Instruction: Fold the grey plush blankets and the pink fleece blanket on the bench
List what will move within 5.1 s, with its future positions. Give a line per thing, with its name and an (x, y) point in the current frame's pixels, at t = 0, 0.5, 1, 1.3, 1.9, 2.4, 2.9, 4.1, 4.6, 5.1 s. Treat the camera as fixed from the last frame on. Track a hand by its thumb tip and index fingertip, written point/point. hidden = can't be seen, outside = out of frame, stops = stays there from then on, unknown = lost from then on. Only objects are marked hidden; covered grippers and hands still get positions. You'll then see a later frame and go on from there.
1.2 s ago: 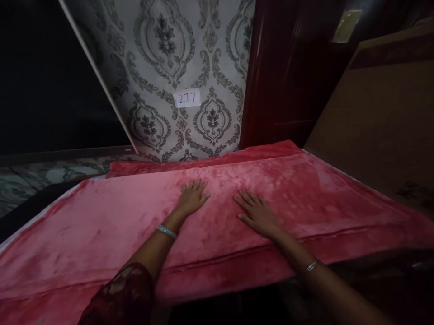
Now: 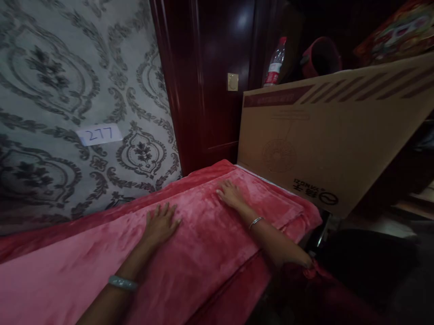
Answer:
pink fleece blanket: (146, 266) (146, 266) (166, 248) (165, 250) (166, 251) (166, 253) (167, 252) (168, 252) (166, 248) (165, 241)
right hand: (218, 191)/(218, 183) (229, 191)/(230, 185) (267, 188)/(271, 191) (267, 189)/(271, 191) unknown

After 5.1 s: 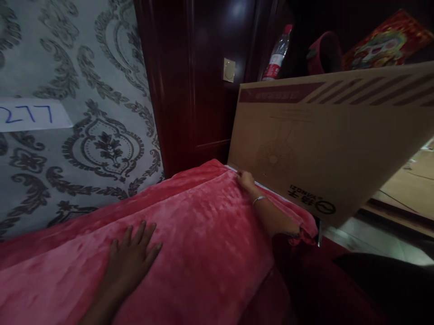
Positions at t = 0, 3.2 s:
left hand: (154, 245)/(152, 226) (239, 292)/(239, 258)

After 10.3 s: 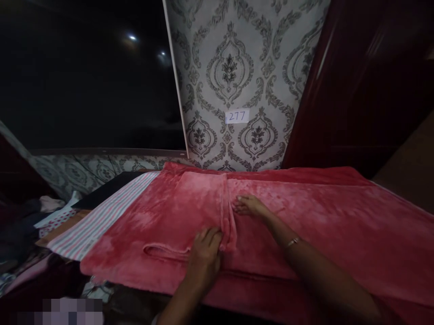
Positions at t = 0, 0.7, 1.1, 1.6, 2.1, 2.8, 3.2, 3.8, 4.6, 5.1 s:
pink fleece blanket: (285, 227) (282, 230) (282, 228) (286, 228) (282, 226) (272, 226) (272, 224) (272, 224) (272, 224) (268, 220)
left hand: (213, 248)/(226, 239) (217, 256)/(229, 246) (223, 260)/(232, 248) (219, 261)/(231, 249) (221, 262)/(232, 249) (205, 245)/(212, 232) (188, 242)/(182, 222) (185, 244)/(186, 224) (203, 181)/(200, 177) (203, 181)/(200, 177)
right hand: (236, 198)/(237, 199) (226, 185)/(226, 174) (228, 186)/(230, 176) (229, 190)/(226, 181) (230, 189)/(228, 182) (212, 215)/(218, 200) (211, 241)/(215, 217) (213, 257)/(205, 235) (220, 184)/(222, 178) (226, 180)/(226, 174)

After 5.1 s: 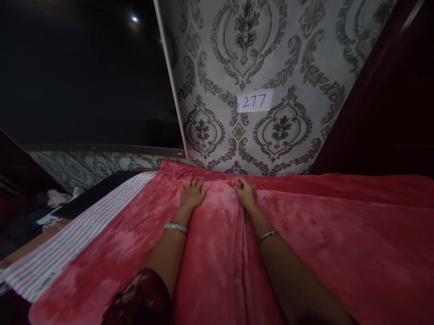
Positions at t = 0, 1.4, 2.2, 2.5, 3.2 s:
pink fleece blanket: (298, 257) (324, 275) stops
left hand: (206, 187)/(202, 181) (203, 187)/(197, 179) (197, 238)/(196, 214) unknown
right hand: (236, 187)/(236, 179) (220, 196)/(229, 186) (217, 251)/(226, 221) (220, 296)/(222, 252) outside

